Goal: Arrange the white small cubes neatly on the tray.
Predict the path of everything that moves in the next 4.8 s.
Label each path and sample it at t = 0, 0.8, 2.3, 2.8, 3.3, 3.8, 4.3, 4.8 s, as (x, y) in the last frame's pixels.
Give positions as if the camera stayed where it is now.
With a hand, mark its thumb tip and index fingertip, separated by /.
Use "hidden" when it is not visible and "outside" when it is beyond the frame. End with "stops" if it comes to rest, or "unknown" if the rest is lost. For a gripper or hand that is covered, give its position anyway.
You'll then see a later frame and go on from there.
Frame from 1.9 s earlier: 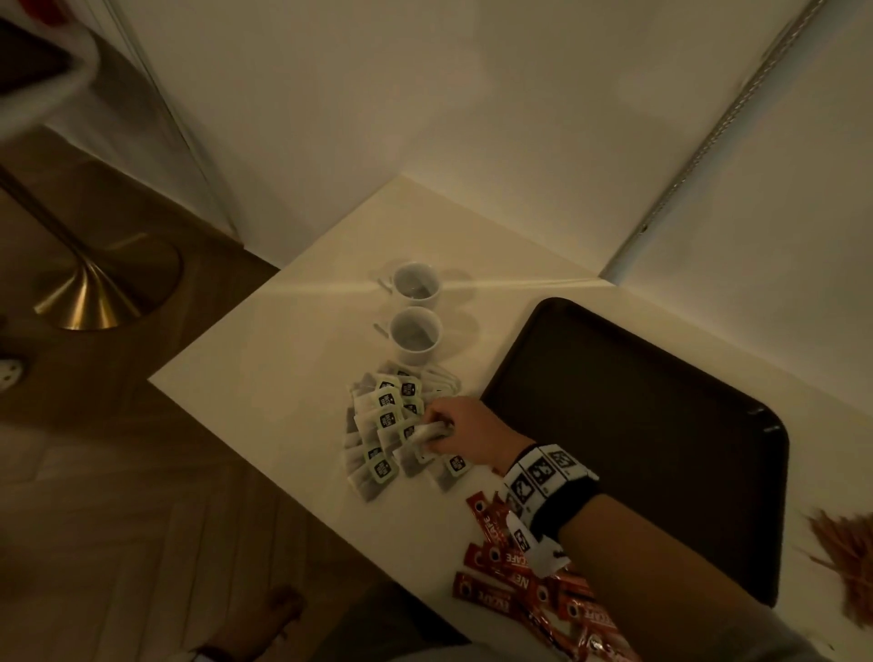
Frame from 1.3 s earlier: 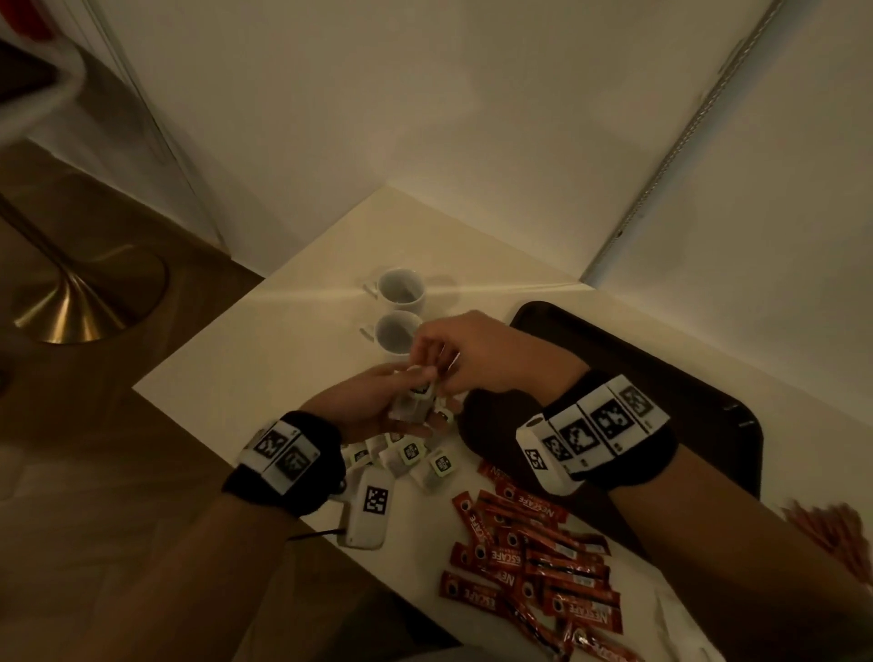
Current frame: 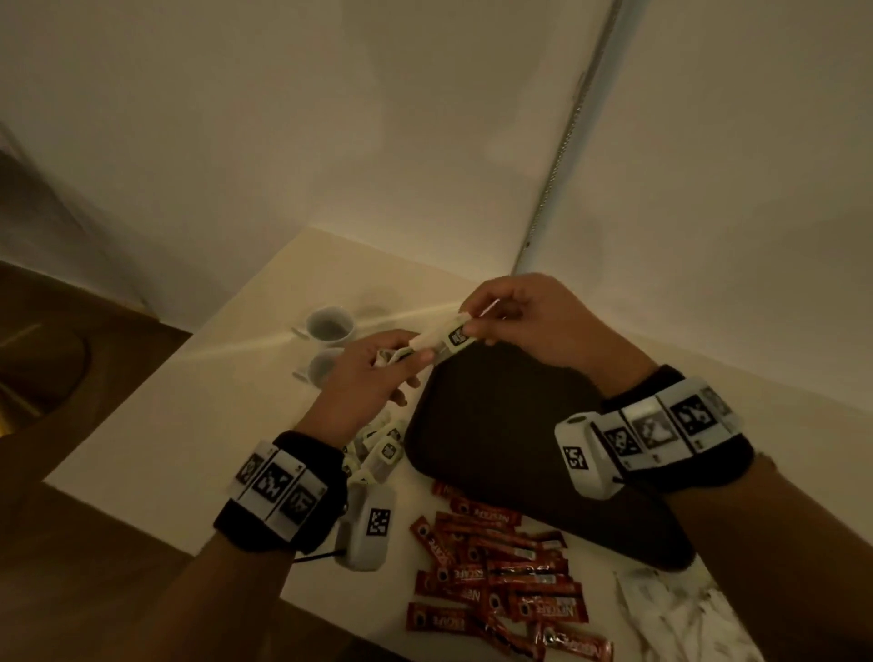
white tea bag with dark label: (449, 338) (567, 323) (498, 271) (471, 346) (473, 328) (475, 316) stops
white tea bag with dark label: hidden (510, 348) (453, 309) (397, 288) (381, 298) (401, 313) (448, 266) (480, 263)
white tea bag with dark label: hidden hidden hidden hidden hidden hidden (429, 300) (462, 297)
left hand: (428, 350)/(434, 343) (516, 309)/(537, 301) (479, 296)/(484, 284) (390, 248)/(419, 259) (359, 262)/(407, 271) (377, 275)/(429, 295) (420, 254)/(456, 268) (460, 261)/(485, 265)
right hand: (465, 332)/(458, 318) (525, 273)/(537, 263) (502, 250)/(494, 245) (474, 335)/(473, 333) (481, 317)/(481, 317) (469, 272)/(467, 274) (449, 260)/(444, 256) (457, 231)/(473, 237)

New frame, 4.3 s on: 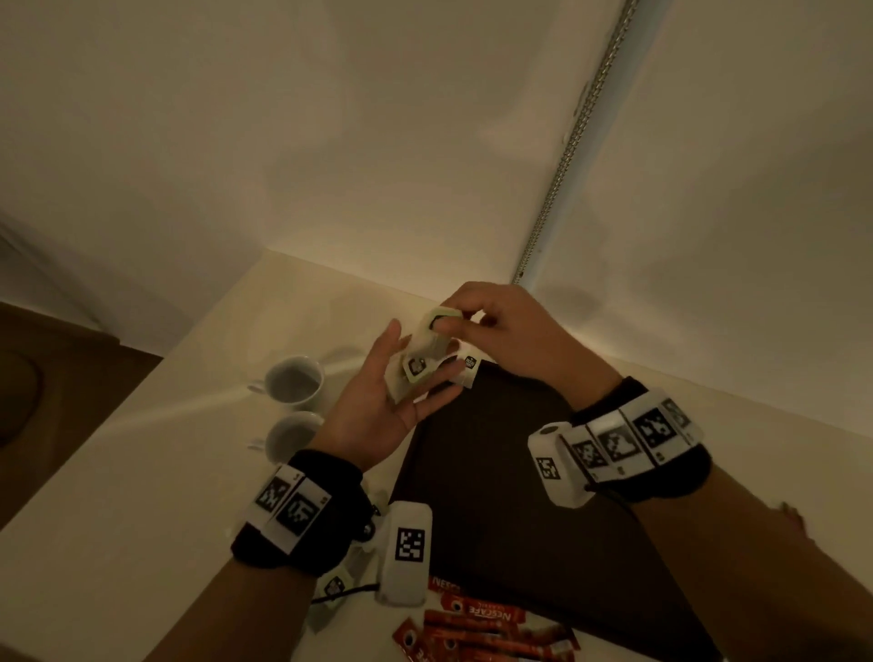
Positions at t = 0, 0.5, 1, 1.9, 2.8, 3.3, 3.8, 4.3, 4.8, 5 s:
white tea bag with dark label: (434, 334) (474, 339) (469, 328) (492, 368) (487, 377) stops
white tea bag with dark label: (411, 375) (452, 376) (429, 369) (395, 359) (392, 368) (410, 342) (472, 324) (461, 320) (465, 298) (478, 303)
left hand: (397, 322)/(443, 329) (449, 331)/(479, 333) (450, 338)/(457, 316) (364, 317)/(414, 317) (347, 327)/(414, 328) (374, 310)/(412, 305) (447, 337)/(461, 322) (446, 315)/(460, 303) (465, 310)/(462, 275) (480, 320)/(479, 294)
right hand: (434, 326)/(427, 319) (444, 299)/(465, 304) (460, 296)/(483, 300) (501, 350)/(495, 346) (500, 359)/(500, 357) (427, 329)/(427, 322) (432, 295)/(428, 276) (437, 278)/(433, 266) (479, 257)/(468, 259) (474, 254)/(464, 252)

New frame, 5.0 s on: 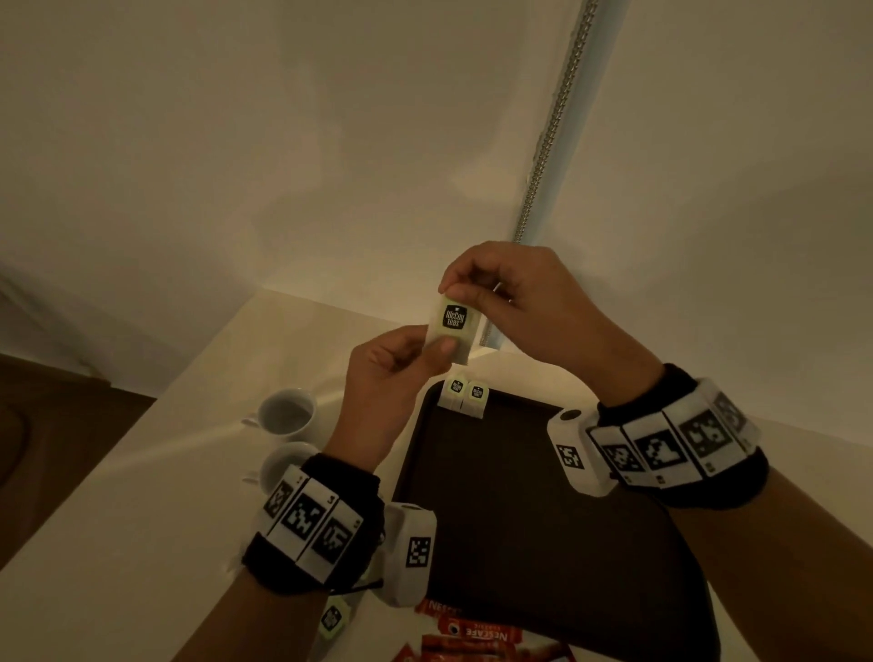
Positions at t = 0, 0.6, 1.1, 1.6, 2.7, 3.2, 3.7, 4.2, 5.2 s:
white tea bag with dark label: (452, 329) (447, 330) (467, 343) (498, 424) (494, 409) stops
left hand: (456, 344)/(455, 321) (450, 352)/(465, 334) (440, 395)/(438, 372) (280, 565)/(295, 555) (223, 646)/(244, 638) (234, 630)/(257, 621) (329, 503)/(350, 504) (257, 455)/(269, 462) (375, 425)/(381, 399)
right hand: (447, 286)/(439, 284) (427, 290)/(419, 250) (477, 321)/(465, 313) (506, 410)/(503, 407) (376, 520)/(379, 482) (348, 571)/(355, 541) (312, 530)/(301, 521) (317, 659)/(337, 589) (354, 364)/(361, 369)

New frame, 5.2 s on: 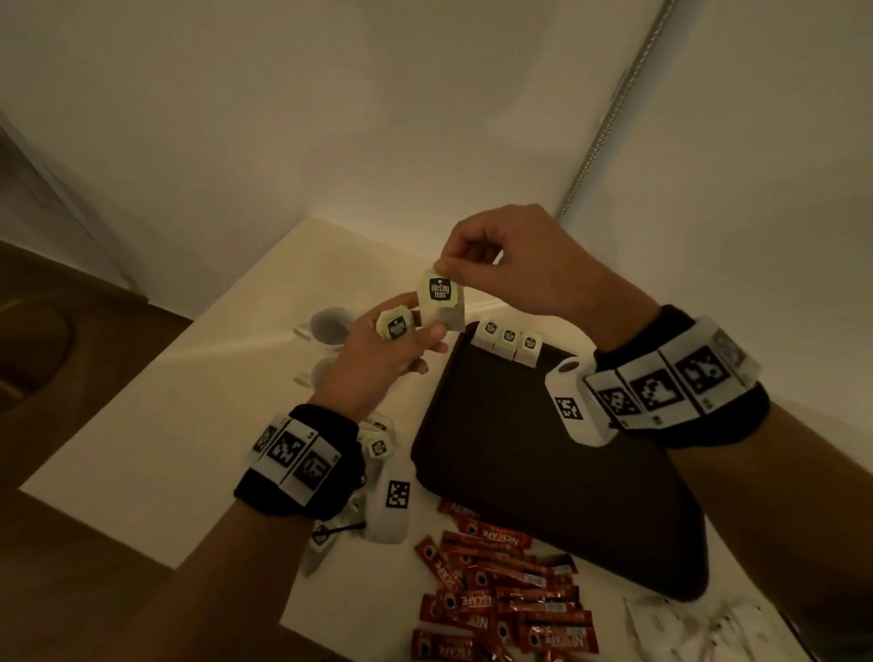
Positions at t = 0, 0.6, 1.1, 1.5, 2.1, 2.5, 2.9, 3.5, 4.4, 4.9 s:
white tea bag with dark label: (442, 300) (457, 287) (468, 286) (479, 288) (485, 345) (480, 350) (481, 342) stops
white tea bag with dark label: (397, 328) (417, 328) (437, 315) (438, 322) (403, 318) (403, 316) (409, 321) (455, 283) (478, 260) (492, 256)
white tea bag with dark label: hidden hidden hidden hidden hidden hidden hidden (433, 318) (440, 284) (428, 299)
left hand: (443, 323)/(445, 306) (437, 295)/(446, 289) (473, 297)/(472, 285) (474, 311)/(476, 296) (378, 280)/(421, 284) (378, 282)/(424, 286) (385, 284)/(432, 295) (433, 267)/(460, 275) (469, 269)/(473, 262) (447, 273)/(456, 267)
right hand: (436, 261)/(439, 269) (455, 251)/(447, 251) (466, 249)/(455, 248) (473, 253)/(478, 259) (496, 332)/(492, 331) (487, 337)/(491, 337) (487, 322)/(492, 320) (458, 261)/(451, 257) (470, 230)/(466, 232) (498, 232)/(494, 233)

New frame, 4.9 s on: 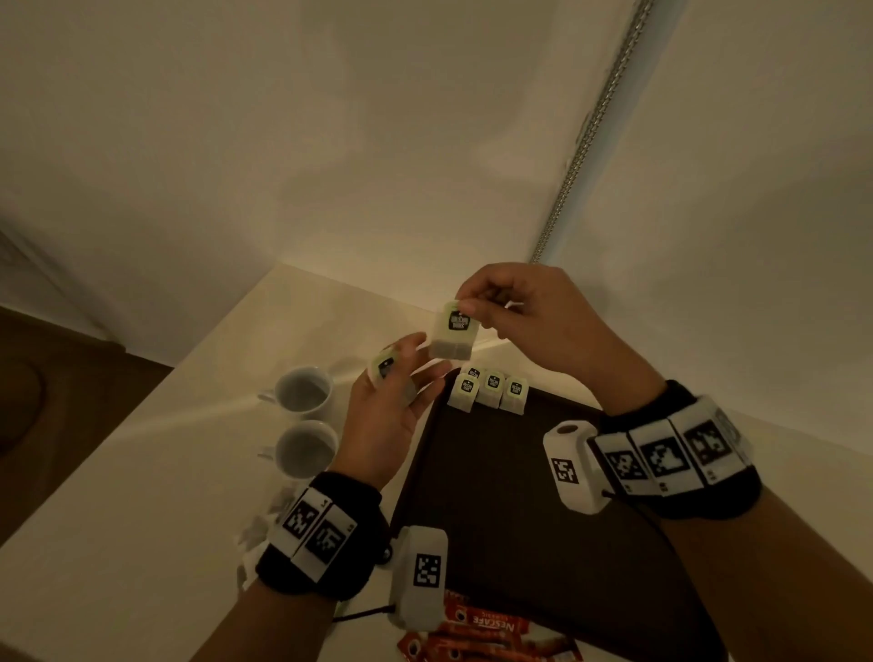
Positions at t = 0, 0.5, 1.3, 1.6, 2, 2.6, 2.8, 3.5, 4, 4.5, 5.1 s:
white tea bag with dark label: (454, 332) (482, 423) (486, 403) stops
white tea bag with dark label: (391, 374) (387, 389) (406, 386) (431, 339) (445, 345) (448, 329) (456, 322) (510, 437) (512, 408) (508, 416) (508, 416)
left hand: (410, 346)/(422, 335) (374, 348)/(414, 347) (368, 334)/(437, 352) (426, 337)/(440, 327) (435, 332)/(457, 333) (450, 352)/(459, 331) (454, 349)/(465, 334) (325, 459)/(340, 453) (263, 512)/(281, 501) (244, 524)/(264, 511) (213, 556)/(234, 543)
right hand: (461, 301)/(457, 303) (492, 408)/(490, 405) (428, 350)/(423, 342) (426, 322)/(424, 321) (426, 305)/(425, 304) (440, 287)/(440, 289) (452, 281)/(452, 285) (518, 422)/(515, 419) (521, 395)/(521, 394) (383, 494)/(382, 460) (337, 530)/(343, 499)

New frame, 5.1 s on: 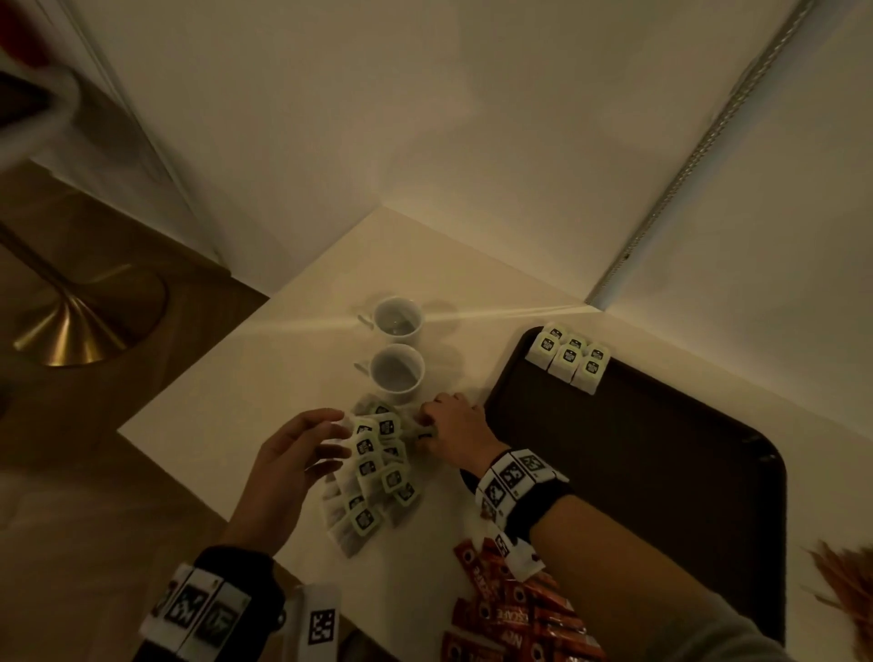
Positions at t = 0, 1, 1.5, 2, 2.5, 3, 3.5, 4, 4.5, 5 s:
white tea bag with dark label: hidden (526, 320) (560, 289) (569, 293) (565, 283) (561, 277) (567, 277) (565, 262) (581, 274) (581, 262)
white tea bag with dark label: hidden (489, 341) (514, 325) (519, 314) (511, 292) (510, 284) (511, 278) (512, 277) (526, 281) (546, 308)
left hand: (327, 426)/(345, 420) (505, 301)/(528, 308) (528, 286)/(547, 289) (554, 285)/(555, 291) (555, 269)/(554, 270) (554, 261)/(556, 262) (552, 252)/(558, 257) (552, 253)/(555, 250) (571, 253)/(574, 254) (576, 283)/(591, 276)
right hand: (415, 442)/(421, 419) (532, 295)/(527, 283) (533, 253)/(543, 249) (557, 244)/(582, 272) (594, 244)/(595, 213) (593, 264)/(592, 192) (583, 252)/(582, 209) (602, 283)/(610, 174) (582, 231)/(575, 222) (581, 218)/(592, 230)

